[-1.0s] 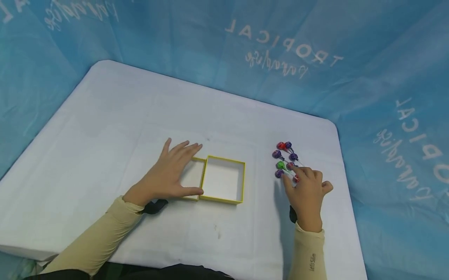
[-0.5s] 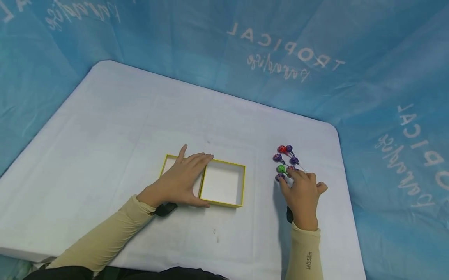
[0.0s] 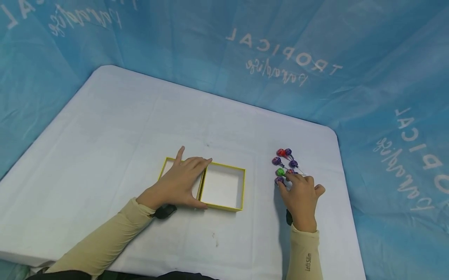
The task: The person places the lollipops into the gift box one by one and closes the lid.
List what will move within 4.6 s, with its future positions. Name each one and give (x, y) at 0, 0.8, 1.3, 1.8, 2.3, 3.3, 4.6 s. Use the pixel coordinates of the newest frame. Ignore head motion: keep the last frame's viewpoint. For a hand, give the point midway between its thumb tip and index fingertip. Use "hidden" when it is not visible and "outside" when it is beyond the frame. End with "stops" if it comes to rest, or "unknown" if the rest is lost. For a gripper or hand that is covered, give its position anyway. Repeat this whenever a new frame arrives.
purple lollipop: (279, 181) (280, 180) (270, 177) (250, 175) (234, 179) (213, 188) (211, 192)
right hand: (284, 179) (282, 180) (271, 177) (251, 175) (234, 180) (216, 191) (211, 194)

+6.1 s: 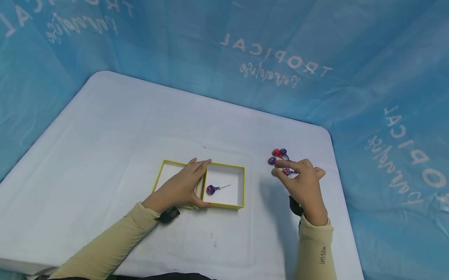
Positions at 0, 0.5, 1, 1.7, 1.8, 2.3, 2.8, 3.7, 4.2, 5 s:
red lollipop: (293, 186) (293, 186) (293, 186) (293, 186) (293, 186) (294, 186) (296, 185) (266, 167) (241, 166) (222, 176)
right hand: (276, 168) (293, 171) (302, 177) (299, 184) (298, 185) (296, 187) (297, 186) (268, 169) (241, 170) (221, 178)

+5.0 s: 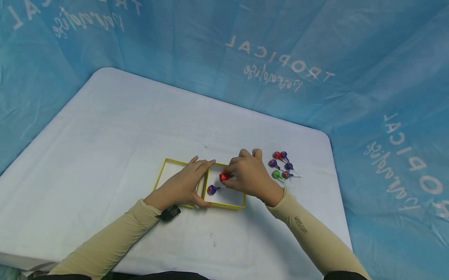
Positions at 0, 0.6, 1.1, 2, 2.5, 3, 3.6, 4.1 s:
red lollipop: (225, 177) (217, 182) (215, 182) (213, 184) stops
right hand: (224, 180) (216, 186) (215, 188) (216, 188) (222, 176) (234, 168) (267, 165) (276, 166)

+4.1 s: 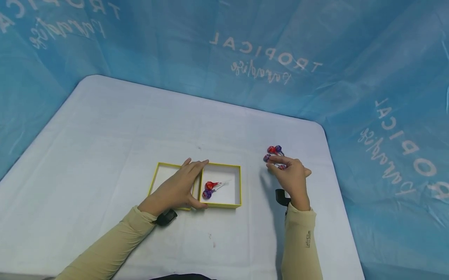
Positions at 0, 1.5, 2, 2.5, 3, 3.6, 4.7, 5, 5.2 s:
green lollipop: hidden (272, 169) (272, 169) (271, 167) (261, 162) (246, 162) (213, 177) stops
right hand: (270, 162) (275, 169) (274, 169) (272, 168) (261, 162) (247, 163) (212, 179) (210, 181) (208, 182)

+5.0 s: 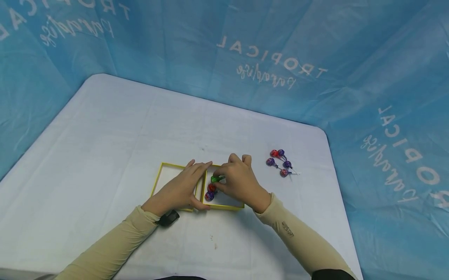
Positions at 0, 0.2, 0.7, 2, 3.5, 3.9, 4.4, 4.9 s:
right hand: (214, 182) (212, 183) (212, 184) (213, 181) (279, 168) (286, 172) stops

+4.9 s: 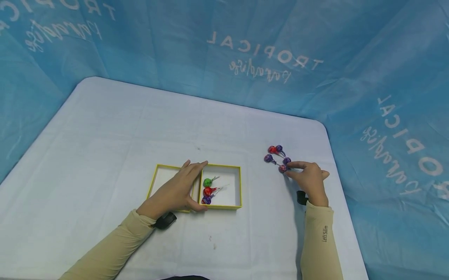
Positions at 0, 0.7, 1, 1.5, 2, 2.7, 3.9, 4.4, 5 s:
purple and pink lollipop: (283, 169) (282, 168) (282, 167) (282, 164) (265, 163) (236, 169) (215, 191) (216, 194) (215, 196)
right hand: (288, 170) (285, 170) (286, 170) (283, 167) (265, 165) (236, 172) (214, 196) (215, 199) (216, 200)

